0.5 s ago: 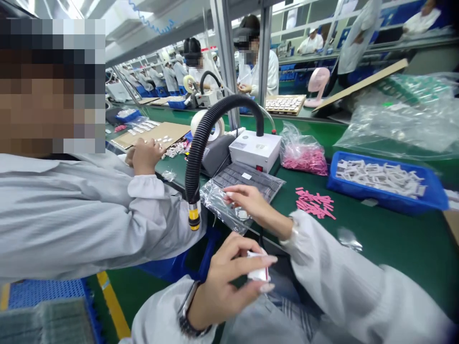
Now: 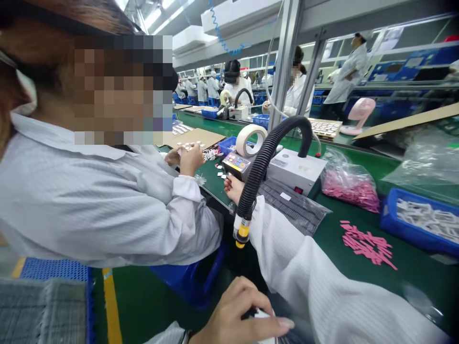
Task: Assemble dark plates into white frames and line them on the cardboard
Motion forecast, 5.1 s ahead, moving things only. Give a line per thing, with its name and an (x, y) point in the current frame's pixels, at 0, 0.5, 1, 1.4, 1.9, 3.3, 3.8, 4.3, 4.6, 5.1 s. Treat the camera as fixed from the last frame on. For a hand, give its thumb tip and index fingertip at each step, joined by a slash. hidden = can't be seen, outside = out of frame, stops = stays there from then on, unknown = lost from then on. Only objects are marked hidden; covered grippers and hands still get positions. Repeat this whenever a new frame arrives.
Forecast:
white frame with dark plate: (265, 325) (264, 297) (320, 257) (350, 264) (351, 264) (375, 281) (383, 285) (383, 288) (376, 278) (408, 286)
left hand: outside/(291, 324) (263, 305)/(277, 292) (304, 245)/(318, 246) (331, 251)/(348, 251) (334, 252)/(348, 248) (352, 262)/(377, 266) (365, 275)/(387, 268) (363, 276)/(397, 284) (358, 265)/(374, 259) (379, 269)/(412, 270)

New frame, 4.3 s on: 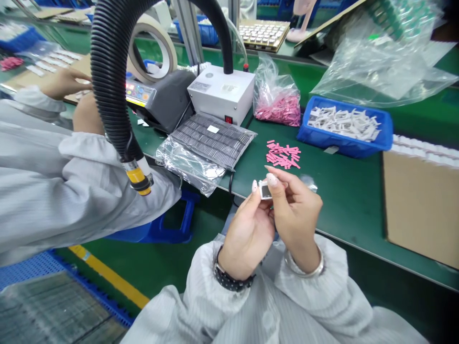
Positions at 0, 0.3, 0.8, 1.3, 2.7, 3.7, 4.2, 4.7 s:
white frame with dark plate: (266, 190) (265, 184) (279, 183) (288, 187) (313, 186) (454, 222) outside outside
left hand: (258, 186)/(275, 184) (254, 179)/(267, 169) (265, 176)/(285, 169) (275, 181)/(298, 179) (301, 176)/(319, 178) (455, 237)/(458, 188) (361, 201)/(362, 195) (333, 199)/(336, 198)
right hand: (272, 179)/(267, 169) (298, 199)/(298, 173) (283, 203)/(292, 175) (288, 193)/(293, 184) (308, 195)/(319, 173) (447, 241)/outside outside outside

